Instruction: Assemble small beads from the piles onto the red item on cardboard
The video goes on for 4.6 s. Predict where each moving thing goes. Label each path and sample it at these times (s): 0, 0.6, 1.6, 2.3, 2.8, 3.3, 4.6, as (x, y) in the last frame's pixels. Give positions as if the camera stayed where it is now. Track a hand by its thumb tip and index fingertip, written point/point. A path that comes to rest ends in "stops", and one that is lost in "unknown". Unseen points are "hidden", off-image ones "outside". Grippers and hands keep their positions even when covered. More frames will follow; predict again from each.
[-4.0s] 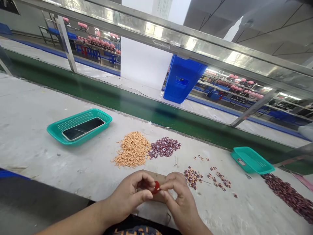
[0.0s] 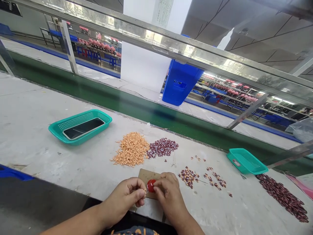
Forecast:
small purple bead: (154, 187) (149, 192) (167, 184) hidden hidden hidden hidden
small purple bead: hidden hidden hidden hidden (162, 169) (144, 191) (155, 186)
left hand: (148, 191)/(144, 195) (149, 193)/(146, 198) (147, 186)/(150, 178) (113, 159)/(113, 160) (114, 164)/(115, 170) (115, 170)/(115, 177) (148, 199)/(142, 198)
right hand: (157, 188)/(154, 188) (150, 191)/(150, 195) (171, 184)/(168, 186) (168, 159)/(165, 163) (165, 169)/(161, 171) (149, 192)/(143, 193) (158, 186)/(155, 189)

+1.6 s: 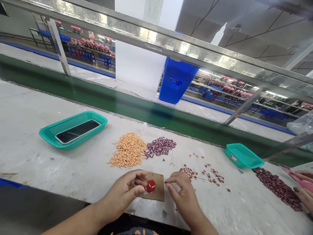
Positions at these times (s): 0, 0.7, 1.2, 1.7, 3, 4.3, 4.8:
small purple bead: hidden hidden (160, 169) (142, 192) (154, 186) (143, 199) hidden
left hand: (144, 187)/(147, 179) (108, 162)/(109, 163) (110, 166)/(112, 173) (111, 173)/(112, 180) (146, 201)/(140, 200) (146, 203)/(140, 203) (140, 188)/(138, 187)
right hand: (169, 183)/(167, 186) (166, 158)/(163, 162) (162, 169)/(159, 171) (146, 194)/(141, 195) (156, 186)/(153, 189) (145, 198)/(145, 204) (181, 178)/(180, 179)

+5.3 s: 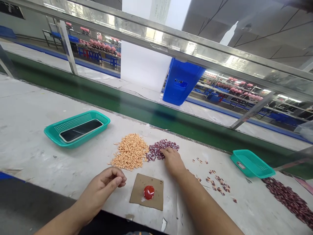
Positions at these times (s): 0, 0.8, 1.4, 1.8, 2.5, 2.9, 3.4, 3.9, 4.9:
small purple bead: hidden hidden (157, 179) (144, 194) (151, 193) (144, 194) (143, 194) (143, 199) hidden
small orange bead: hidden hidden hidden (142, 192) (137, 193) (142, 194) (141, 194) (141, 199) hidden
left hand: (121, 176)/(122, 182) (100, 158)/(101, 162) (118, 170)/(117, 174) (146, 194)/(141, 194) (141, 191)/(138, 197) (144, 192)/(141, 199) (143, 192)/(140, 199) (144, 199)/(139, 203) (108, 164)/(109, 166)
right hand: (167, 157)/(159, 152) (164, 168)/(161, 172) (156, 181)/(155, 181) (146, 195)/(144, 194) (155, 194)/(150, 197) (147, 194)/(147, 198) (146, 194)/(145, 199) (142, 200)/(144, 206) (168, 170)/(165, 174)

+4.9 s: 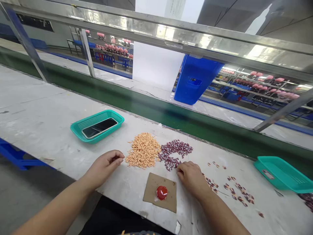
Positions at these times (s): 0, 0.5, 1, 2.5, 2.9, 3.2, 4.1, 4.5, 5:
small purple bead: hidden (172, 179) (151, 199) (162, 194) (159, 196) (158, 196) (160, 198) hidden hidden
left hand: (124, 160)/(124, 162) (128, 163)/(128, 170) (147, 197)/(148, 204) (157, 196)/(153, 199) (159, 198)/(155, 200) (158, 197)/(155, 201) (160, 201)/(157, 198) (142, 167)/(141, 169) (123, 154)/(122, 156)
right hand: (181, 171)/(178, 175) (175, 180)/(174, 183) (150, 201)/(155, 199) (165, 196)/(162, 198) (162, 196)/(162, 199) (160, 196)/(160, 199) (162, 199)/(161, 204) (193, 180)/(187, 178) (175, 171)/(172, 171)

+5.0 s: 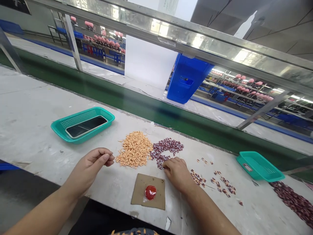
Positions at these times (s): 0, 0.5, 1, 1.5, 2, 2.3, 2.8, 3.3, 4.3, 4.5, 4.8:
small purple bead: hidden hidden hidden (148, 190) (152, 202) (158, 196) (153, 191) (150, 192) (149, 194) stops
left hand: (112, 154)/(111, 157) (118, 164)/(121, 168) (121, 165)/(122, 171) (150, 173)/(150, 176) (152, 193)/(151, 196) (152, 199)/(148, 198) (148, 195)/(143, 195) (152, 196)/(144, 196) (149, 196)/(144, 198) (148, 197)/(145, 202) (149, 197)/(145, 199)
right hand: (166, 169)/(163, 169) (167, 165)/(166, 169) (167, 164)/(164, 168) (149, 189)/(153, 188) (149, 203)/(154, 202) (156, 196)/(158, 197) (157, 193)/(154, 197) (152, 192)/(152, 195) (150, 194)/(151, 198) (150, 195)/(151, 201) (152, 196)/(152, 201)

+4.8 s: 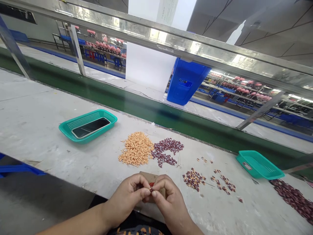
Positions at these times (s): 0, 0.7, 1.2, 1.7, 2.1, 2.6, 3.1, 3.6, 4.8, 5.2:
small purple bead: hidden hidden hidden hidden hidden (156, 174) (156, 180) hidden (153, 189) (149, 191)
left hand: (151, 191)/(148, 193) (150, 193)/(148, 199) (143, 178)/(145, 175) (122, 157)/(124, 158) (121, 161)/(123, 165) (122, 160)/(123, 165) (127, 166)/(127, 172) (147, 191)/(152, 196) (150, 195)/(145, 197) (151, 193)/(146, 196)
right hand: (154, 190)/(154, 195) (154, 194)/(154, 199) (179, 184)/(177, 185) (164, 167)/(162, 168) (166, 166)/(163, 169) (160, 176)/(157, 178) (161, 182)/(157, 184) (153, 203)/(148, 206) (157, 191)/(154, 195) (154, 190)/(151, 196)

